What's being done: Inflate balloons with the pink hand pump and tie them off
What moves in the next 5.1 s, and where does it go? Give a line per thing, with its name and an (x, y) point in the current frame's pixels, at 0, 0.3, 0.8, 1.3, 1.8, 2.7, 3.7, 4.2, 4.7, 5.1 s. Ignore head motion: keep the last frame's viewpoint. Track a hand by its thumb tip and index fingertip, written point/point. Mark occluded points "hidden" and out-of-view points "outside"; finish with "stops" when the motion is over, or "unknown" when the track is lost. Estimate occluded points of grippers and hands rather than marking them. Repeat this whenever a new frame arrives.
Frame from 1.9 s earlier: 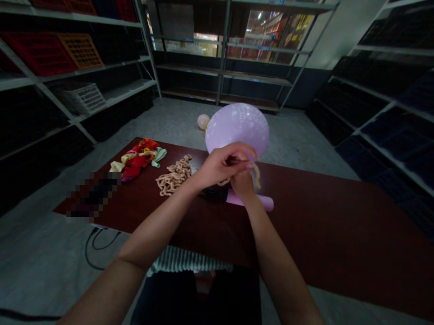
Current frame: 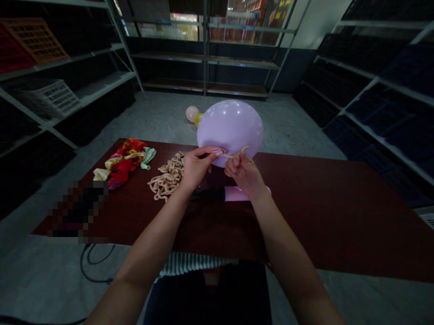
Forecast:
inflated purple balloon: (230, 129) (229, 125) (237, 131) (233, 127) (204, 135) (227, 130) (233, 132) (233, 133) (232, 131) (238, 132)
short beige cord: (231, 155) (214, 159) (217, 168) (235, 167) (236, 162) (228, 163) (227, 163) (215, 151) (213, 154) (232, 153)
left hand: (220, 151)/(220, 151) (215, 146)/(215, 148) (228, 156)/(225, 155) (223, 158)/(224, 157) (231, 171)/(235, 170) (224, 158)/(224, 165) (226, 165)/(229, 162) (218, 149)/(216, 140) (215, 145)/(205, 155) (228, 162)/(232, 154)
right hand: (238, 152)/(232, 166) (215, 167)/(212, 169) (215, 168)/(215, 169) (236, 153)/(238, 164) (237, 154)/(242, 162) (231, 158)/(228, 167) (222, 167)/(219, 170) (213, 168)/(212, 170) (221, 159)/(218, 162) (230, 155)/(225, 153)

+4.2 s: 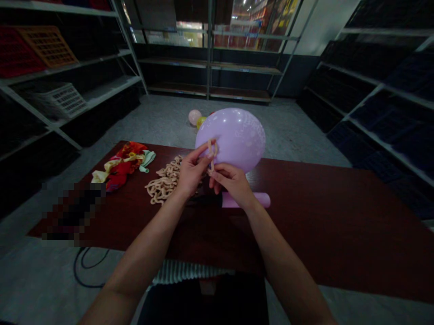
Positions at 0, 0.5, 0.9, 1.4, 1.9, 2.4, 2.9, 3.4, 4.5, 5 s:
inflated purple balloon: (231, 139) (230, 137) (236, 138) (233, 138) (232, 137) (234, 137) (230, 136) (230, 135) (231, 137) (221, 126)
short beige cord: (212, 156) (210, 159) (229, 158) (221, 161) (213, 158) (217, 161) (221, 159) (223, 161) (222, 157) (227, 156)
left hand: (215, 155)/(214, 145) (212, 151)/(203, 160) (225, 168)/(229, 159) (218, 157)/(216, 170) (219, 155)/(207, 158) (213, 152)/(219, 165) (223, 166)/(230, 158) (221, 163)/(224, 161) (220, 159)/(221, 163) (223, 163)/(224, 163)
right hand: (210, 174)/(209, 175) (218, 165)/(215, 167) (227, 161)/(222, 159) (222, 162)/(219, 164) (223, 162)/(220, 164) (223, 162)/(220, 164) (227, 161)/(224, 163) (228, 165)/(224, 165) (225, 162)/(225, 163) (224, 164)/(223, 163)

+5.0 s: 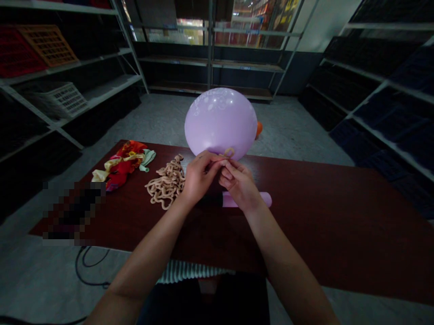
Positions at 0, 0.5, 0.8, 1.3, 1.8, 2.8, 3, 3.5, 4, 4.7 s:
inflated purple balloon: (221, 124) (234, 132) (239, 137) (228, 137) (232, 131) (225, 129) (228, 129) (233, 114) (267, 55) (233, 123)
short beige cord: (228, 154) (215, 156) (217, 156) (216, 158) (203, 160) (201, 160) (206, 159) (216, 156) (240, 87) hidden
left hand: (223, 161)/(224, 162) (203, 142)/(204, 155) (210, 149)/(210, 156) (209, 149)/(214, 155) (190, 140)/(197, 150) unknown
right hand: (224, 162)/(223, 162) (217, 164)/(215, 165) (219, 162)/(218, 164) (219, 163)/(217, 167) (214, 170)/(209, 171) (213, 171)/(206, 171) (217, 168)/(211, 169) (228, 165)/(219, 165) (242, 160)/(234, 155) (209, 189)/(208, 189)

